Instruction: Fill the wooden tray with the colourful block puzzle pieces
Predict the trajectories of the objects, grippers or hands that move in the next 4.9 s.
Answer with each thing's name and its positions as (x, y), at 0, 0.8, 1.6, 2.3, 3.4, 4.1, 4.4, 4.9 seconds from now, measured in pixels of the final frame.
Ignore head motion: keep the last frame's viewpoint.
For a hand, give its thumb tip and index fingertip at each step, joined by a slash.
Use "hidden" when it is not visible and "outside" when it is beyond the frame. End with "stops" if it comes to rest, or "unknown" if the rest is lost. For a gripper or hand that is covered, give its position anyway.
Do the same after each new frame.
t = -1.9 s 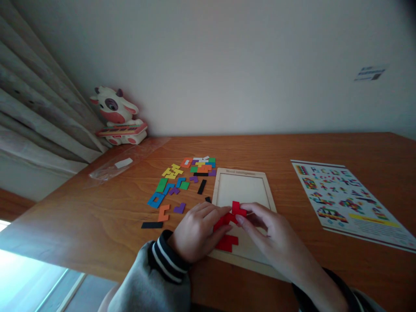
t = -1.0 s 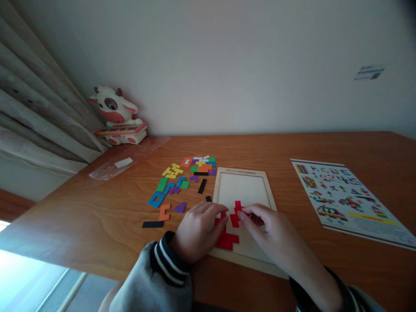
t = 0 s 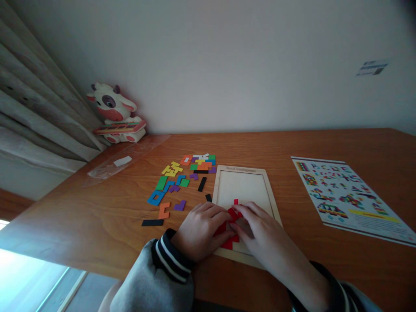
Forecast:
red stepped puzzle piece: (237, 207) (235, 210) (242, 218) (256, 240) (250, 241) (251, 225) (251, 223) (251, 220)
black bar puzzle piece: (153, 223) (153, 223) (153, 223) (153, 223) (153, 223) (181, 241) (149, 225) (149, 225)
left hand: (235, 233)/(234, 222) (226, 238)/(230, 226) (224, 236)/(230, 231) (225, 240)/(228, 232) (225, 240)/(229, 232) (203, 215)/(207, 209) (164, 214)/(172, 206) (169, 211)/(179, 200)
right hand: (237, 222)/(231, 210) (237, 227)/(228, 216) (252, 224)/(236, 217) (257, 238)/(249, 238) (249, 245)/(251, 240) (253, 224)/(249, 223) (253, 223)/(249, 222) (254, 221)/(250, 219)

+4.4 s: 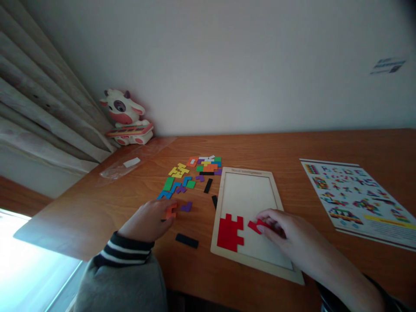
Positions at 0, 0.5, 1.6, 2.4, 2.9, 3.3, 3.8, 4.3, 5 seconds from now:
red stepped puzzle piece: (258, 226) (258, 223) hidden (264, 227) (273, 217) (266, 216) (266, 214) (270, 207) (269, 204)
orange U-shaped puzzle piece: (171, 211) (175, 210) (258, 237) (253, 245) (252, 244) (245, 242) stops
left hand: (171, 214)/(179, 206) (176, 212)/(186, 201) (231, 232)/(232, 225) (226, 232)/(230, 213) (226, 233)/(228, 213) (226, 233)/(229, 213) (218, 215)/(222, 205) (216, 167)/(211, 166) (214, 166)/(214, 167)
right hand: (260, 226)/(256, 225) (261, 223)/(257, 221) (257, 229)/(255, 247) (249, 241)/(255, 233) (257, 249)/(268, 226) (250, 248)/(262, 226) (260, 217)/(257, 219) (264, 210)/(260, 212) (264, 210)/(259, 209)

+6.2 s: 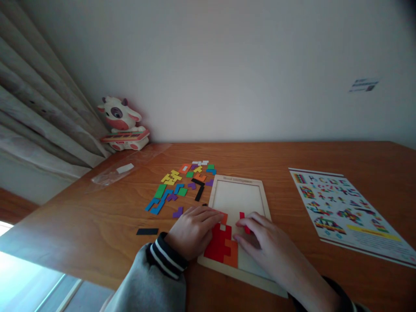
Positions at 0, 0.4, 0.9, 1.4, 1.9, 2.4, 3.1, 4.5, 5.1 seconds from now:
red stepped puzzle piece: (245, 223) (243, 221) (243, 221) (235, 222) (232, 220) (230, 224) (238, 227) (237, 240) (237, 238)
left hand: (209, 228)/(225, 219) (213, 236)/(230, 222) (222, 236)/(227, 230) (223, 237)/(227, 231) (223, 236)/(226, 231) (222, 237)/(226, 232) stops
right hand: (239, 234)/(236, 230) (243, 228)/(236, 228) (244, 227)/(239, 221) (243, 228)/(232, 223) (241, 229)/(228, 221) (240, 231)/(228, 219) (248, 232)/(235, 226) (248, 241)/(239, 241) (246, 239)/(238, 239)

